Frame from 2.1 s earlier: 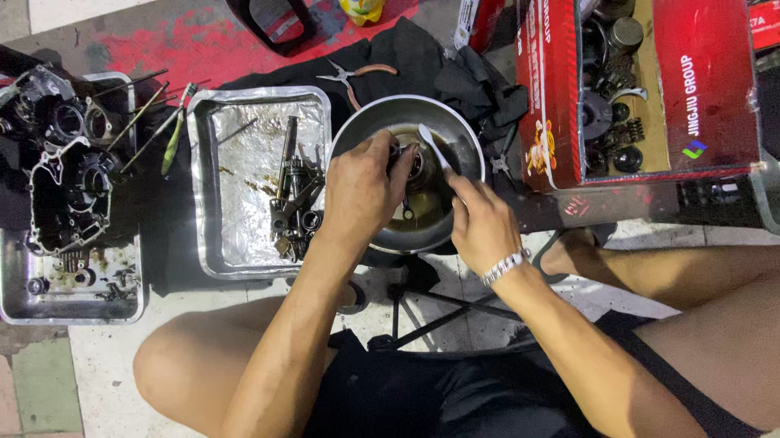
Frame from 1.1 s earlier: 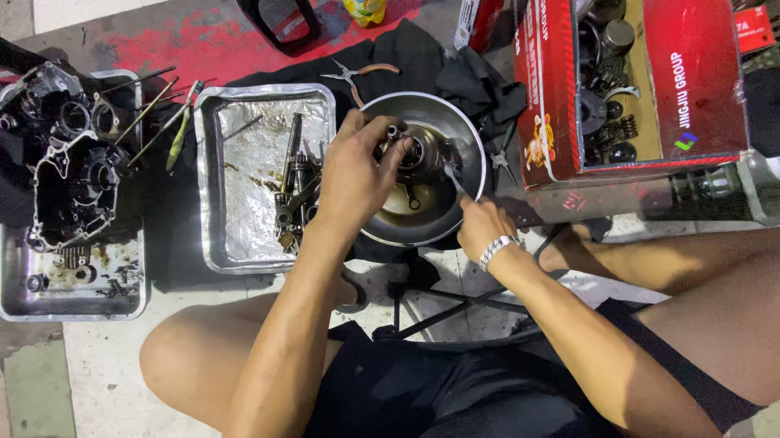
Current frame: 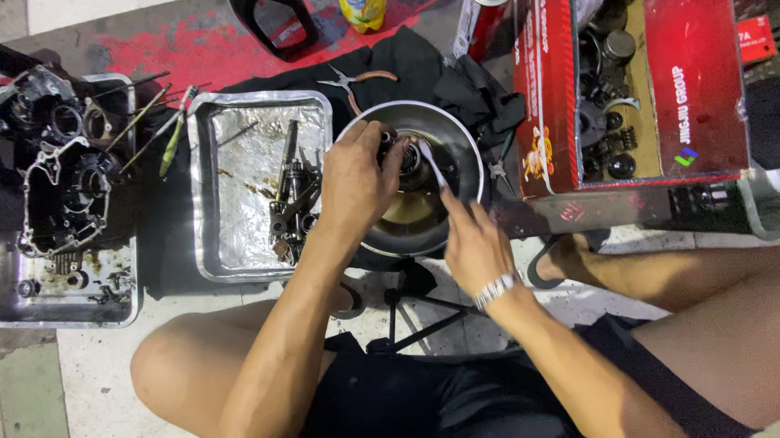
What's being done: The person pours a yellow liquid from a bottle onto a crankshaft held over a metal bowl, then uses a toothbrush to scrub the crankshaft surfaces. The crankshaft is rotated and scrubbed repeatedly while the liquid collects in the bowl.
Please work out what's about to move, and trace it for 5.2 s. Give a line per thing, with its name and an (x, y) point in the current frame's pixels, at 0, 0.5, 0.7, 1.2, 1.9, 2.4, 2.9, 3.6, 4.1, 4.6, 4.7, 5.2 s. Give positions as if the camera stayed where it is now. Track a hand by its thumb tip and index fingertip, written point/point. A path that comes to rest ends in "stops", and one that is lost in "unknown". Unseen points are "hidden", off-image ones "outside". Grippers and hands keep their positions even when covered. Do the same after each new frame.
white toothbrush: (439, 176) (438, 157) (454, 194) (431, 159) (442, 179) (439, 175) (433, 205) (435, 177) (424, 177) (430, 198) (430, 183) (471, 197)
left hand: (401, 142)/(387, 136) (406, 146)/(395, 138) (403, 149)/(394, 139) (408, 157)/(401, 144) (403, 142)/(389, 129) (413, 139)/(401, 128) (410, 133)/(387, 133) (408, 131)/(384, 134) (411, 131)/(385, 127) (404, 126)/(382, 134) stops
right hand: (455, 225)/(446, 188) (452, 204)/(444, 170) (467, 238)/(459, 205) (453, 197)/(442, 176) (457, 225)/(448, 196) (452, 220)/(444, 190) (447, 244)/(439, 215) (442, 221)/(437, 195) (432, 216)/(428, 195) (440, 241)/(435, 211) (441, 225)/(436, 197) (478, 235)/(472, 206)

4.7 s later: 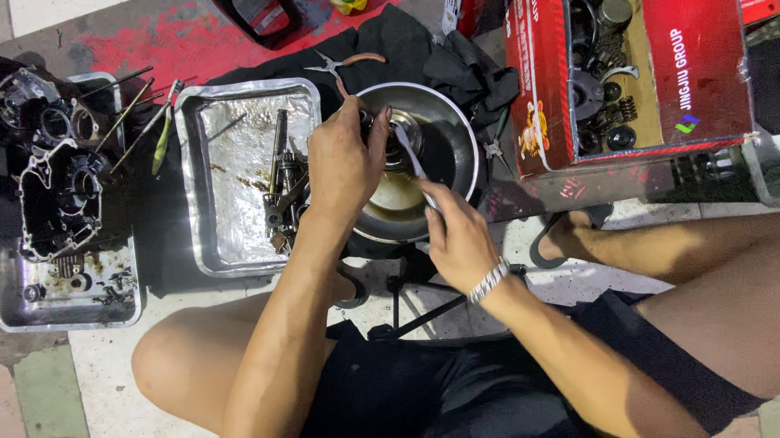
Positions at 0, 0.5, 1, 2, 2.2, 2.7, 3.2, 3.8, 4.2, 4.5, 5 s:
white toothbrush: (418, 168) (462, 181) (441, 183) (417, 136) (435, 163) (435, 165) (427, 164) (431, 174) (436, 171) (435, 177) (415, 166)
left hand: (387, 114)/(367, 118) (385, 113)/(363, 115) (383, 124)/(369, 113) (391, 122)/(376, 123) (387, 118)/(374, 117) (391, 127)/(382, 117) (395, 128)/(382, 119) (397, 115)/(370, 119) (404, 110)/(372, 112) (390, 100)/(360, 107) (348, 129)/(333, 149)
right hand: (431, 210)/(424, 181) (471, 219)/(464, 190) (461, 209)/(454, 185) (430, 196)/(429, 156) (448, 211)/(444, 178) (449, 213)/(442, 179) (444, 207)/(438, 181) (441, 216)/(438, 188) (443, 211)/(444, 185) (439, 212)/(442, 188) (420, 196)/(422, 177)

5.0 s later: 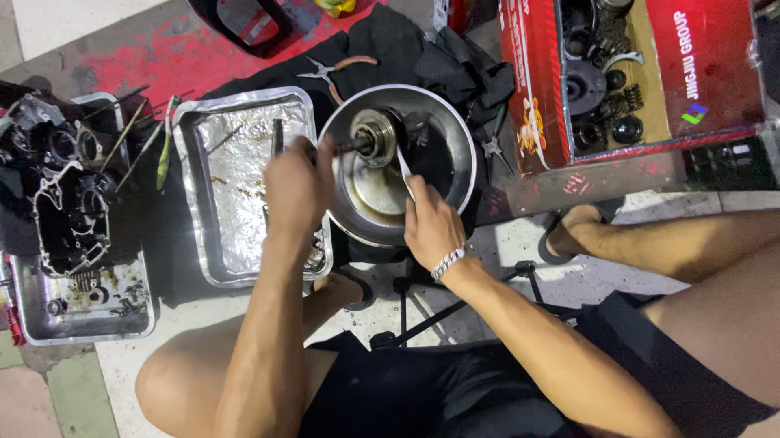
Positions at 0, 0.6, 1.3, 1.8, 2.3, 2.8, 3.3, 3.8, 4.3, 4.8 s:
white toothbrush: (405, 170) (410, 158) (426, 167) (427, 164) (422, 164) (450, 180) (418, 175) (423, 180) (423, 183) (430, 187)
left hand: (331, 138)/(319, 158) (321, 157)/(313, 183) (327, 152)/(319, 173) (332, 153)/(321, 172) (334, 152)/(323, 170) (329, 149)/(319, 169) (333, 151)/(323, 170) (334, 151)/(323, 168) (333, 152)/(322, 169) (330, 152)/(318, 162)
right hand: (411, 201)/(412, 182) (426, 204)/(419, 173) (456, 208)/(436, 174) (460, 200)/(433, 173) (449, 199)/(435, 172) (464, 214)/(459, 193) (428, 199)/(424, 180) (436, 209)/(435, 193) (430, 207)/(428, 188) (440, 220)/(441, 203)

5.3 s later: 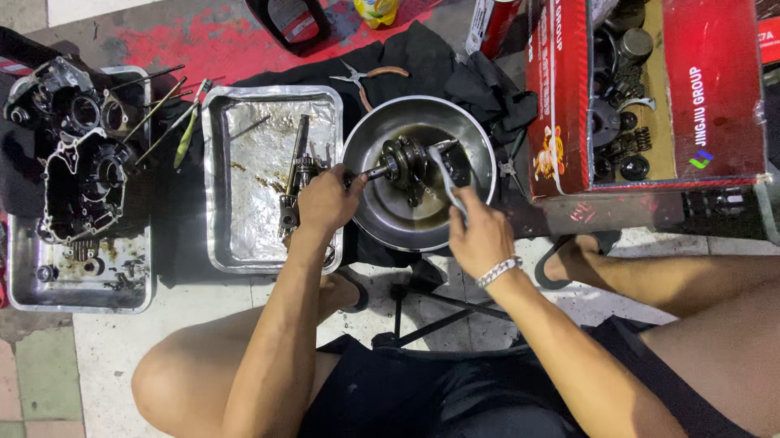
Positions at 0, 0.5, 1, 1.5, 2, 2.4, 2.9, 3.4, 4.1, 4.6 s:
metal crankshaft with connecting rod: (401, 162) (400, 159) (398, 159) (400, 158) (403, 160) (411, 159) (411, 159) (396, 163) (446, 161) (417, 154)
white toothbrush: (448, 184) (427, 169) (419, 167) (431, 199) (431, 201) (473, 220) (495, 210) (485, 203) (485, 199) (479, 187)
left hand: (364, 177)/(348, 179) (366, 176)/(351, 175) (365, 176)/(347, 171) (365, 175)/(350, 176) (369, 176)/(353, 172) (376, 207)/(365, 182) (462, 302)/(464, 280) (463, 159)/(463, 154) (459, 144)/(443, 137) (409, 140)/(399, 125)
right hand: (455, 211)/(453, 194) (435, 202)/(433, 185) (430, 201)/(426, 182) (444, 228)/(441, 212) (437, 221)/(438, 211) (487, 240)/(482, 222) (495, 229)/(485, 212) (503, 224)/(494, 202) (501, 218)/(496, 197) (493, 212)/(490, 192)

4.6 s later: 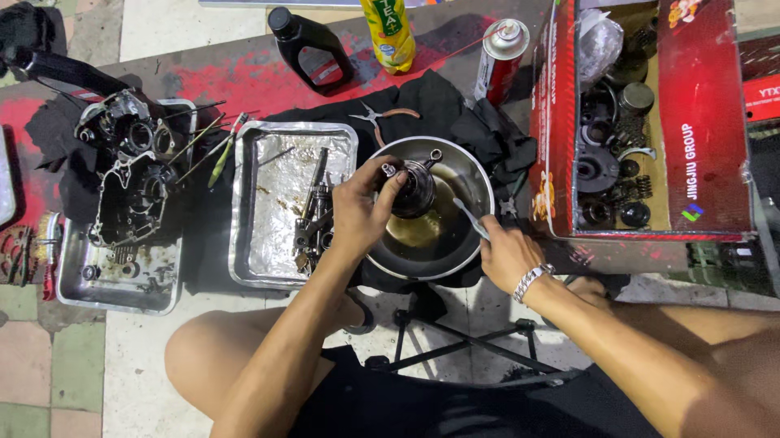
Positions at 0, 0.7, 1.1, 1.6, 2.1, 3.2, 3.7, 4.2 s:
white toothbrush: (474, 220) (445, 205) (434, 201) (446, 222) (431, 206) (447, 226) (441, 192) (464, 235)
right hand: (486, 244)/(484, 225) (456, 230)/(455, 208) (444, 229)/(444, 210) (458, 259)/(454, 233) (440, 237)/(438, 216) (457, 262)/(454, 239) (452, 225)/(450, 204) (474, 265)/(477, 249)

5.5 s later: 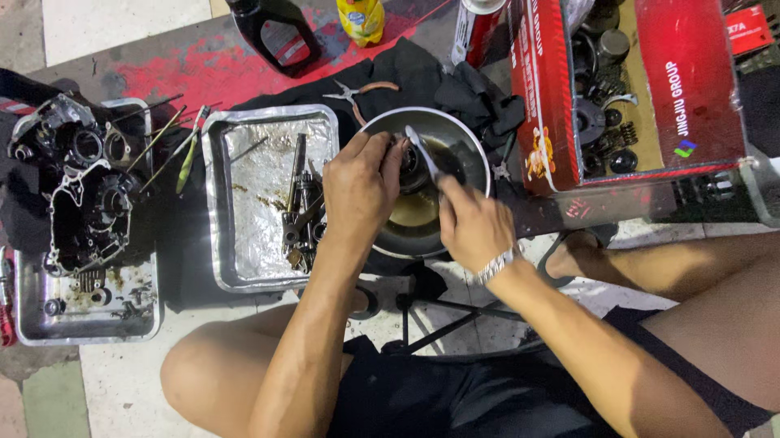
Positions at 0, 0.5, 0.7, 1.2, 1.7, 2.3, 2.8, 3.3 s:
white toothbrush: (429, 162) (469, 180) (458, 214) (437, 200) (436, 167) (447, 182) (447, 183) (440, 168)
right hand: (446, 196)/(442, 181) (476, 204)/(478, 186) (475, 240)/(473, 226) (449, 229)/(445, 205) (446, 200)/(444, 181) (462, 215)/(456, 194) (460, 215)/(455, 196) (452, 194)/(448, 177)

